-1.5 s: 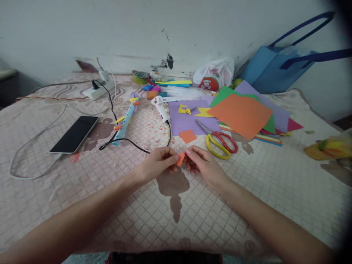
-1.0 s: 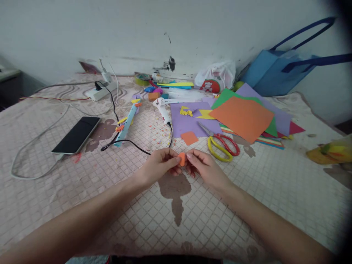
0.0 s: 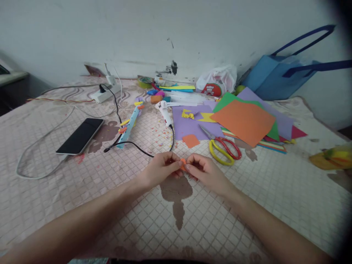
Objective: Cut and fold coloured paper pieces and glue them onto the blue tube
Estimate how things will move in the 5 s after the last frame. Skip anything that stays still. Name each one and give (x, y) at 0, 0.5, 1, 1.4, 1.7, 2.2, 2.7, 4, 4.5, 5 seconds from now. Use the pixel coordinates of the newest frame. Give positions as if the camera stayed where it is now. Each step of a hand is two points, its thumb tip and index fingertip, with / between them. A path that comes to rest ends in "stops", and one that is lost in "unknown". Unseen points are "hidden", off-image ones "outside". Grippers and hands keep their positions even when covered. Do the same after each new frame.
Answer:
left hand: (187, 162)/(181, 166) (187, 162)/(181, 165) (183, 158)/(179, 161) (182, 157)/(179, 161) (180, 157)/(179, 158) (181, 159)/(182, 158) (184, 160)/(184, 158) (185, 162)/(183, 161) stops
right hand: (184, 165)/(189, 170) (187, 164)/(182, 157) (188, 165)/(180, 157) (188, 166)/(179, 161) (185, 169)/(177, 167) (187, 166)/(181, 165) (188, 161)/(185, 164) (188, 160)/(186, 160) stops

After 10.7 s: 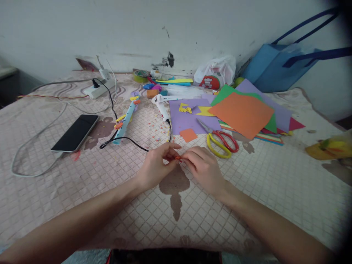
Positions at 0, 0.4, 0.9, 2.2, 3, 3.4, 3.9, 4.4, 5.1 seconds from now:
left hand: (178, 161)/(181, 148) (178, 161)/(181, 149) (182, 162)/(182, 153) (180, 157)/(179, 153) (183, 160)/(181, 156) (181, 156)/(178, 152) (181, 157)/(179, 155) (178, 155)/(177, 156) (181, 155)/(177, 157)
right hand: (185, 157)/(182, 162) (184, 159)/(182, 163) (184, 159)/(182, 165) (184, 153)/(185, 165) (181, 157)/(188, 166) (183, 156)/(184, 163) (181, 157)/(184, 163) (181, 158)/(182, 162) (187, 151)/(183, 160)

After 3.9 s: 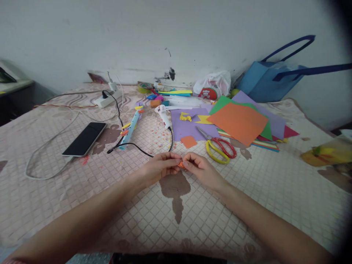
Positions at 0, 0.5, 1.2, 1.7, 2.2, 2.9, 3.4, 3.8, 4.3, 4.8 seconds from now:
left hand: (182, 161)/(181, 160) (179, 159)/(179, 161) (182, 159)/(179, 162) (181, 156)/(178, 160) (184, 161)/(181, 167) (186, 164)/(182, 168) (182, 156)/(179, 162) (181, 158)/(178, 161) (181, 160)/(178, 164) (181, 159)/(176, 162)
right hand: (182, 161)/(185, 167) (182, 162)/(184, 166) (187, 156)/(184, 164) (185, 157)/(185, 163) (182, 165)/(184, 169) (183, 161)/(184, 167) (182, 162)/(184, 167) (181, 163)/(182, 168) (183, 163)/(185, 168) (185, 158)/(185, 165)

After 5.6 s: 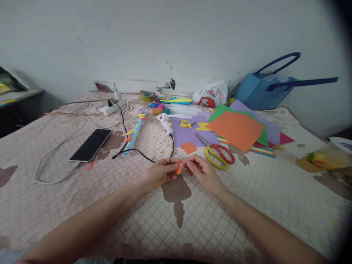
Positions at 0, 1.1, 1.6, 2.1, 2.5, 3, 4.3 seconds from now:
small folded orange paper piece: (180, 168) (183, 165) (184, 169) (183, 167) (183, 168) (183, 169) (115, 137)
left hand: (181, 166)/(181, 163) (182, 161)/(179, 165) (182, 165)/(180, 168) (184, 165)/(182, 164) (182, 166)/(181, 166) (182, 165)/(179, 168) (112, 135)/(111, 140)
right hand: (188, 163)/(185, 167) (186, 167)/(188, 171) (185, 170)/(185, 165) (186, 167)/(187, 170) (185, 168)/(186, 171) (185, 167)/(187, 172) (182, 144)/(182, 148)

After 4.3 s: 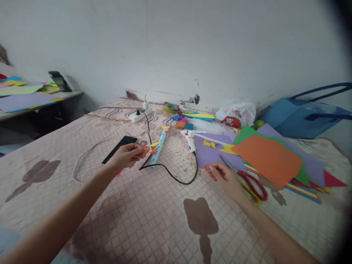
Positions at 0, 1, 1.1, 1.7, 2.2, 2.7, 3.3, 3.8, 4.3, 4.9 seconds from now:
small folded orange paper piece: (147, 149) (153, 150) (155, 144) (161, 134) (153, 157) (153, 164) (154, 164) (155, 165) (154, 165) (150, 158)
white hot glue gun: (189, 139) (187, 135) (188, 134) (188, 133) (190, 141) (177, 162) (180, 160) (181, 161) (181, 161) (185, 158)
left hand: (145, 147)/(142, 151) (153, 149)/(150, 152) (155, 143)/(152, 146) (161, 134)/(159, 136) (151, 155)/(148, 158) (152, 163)/(149, 166) (147, 165)/(151, 165) (147, 167)/(153, 166) (147, 166)/(153, 166) (148, 156)/(146, 159)
right hand: (211, 168)/(209, 171) (189, 145)/(191, 144) (188, 144)/(190, 145) (186, 142)/(188, 145) (190, 152)/(192, 162) (178, 174)/(180, 181) (182, 172)/(186, 182) (183, 174)/(188, 185) (183, 174)/(188, 185) (186, 170)/(190, 180)

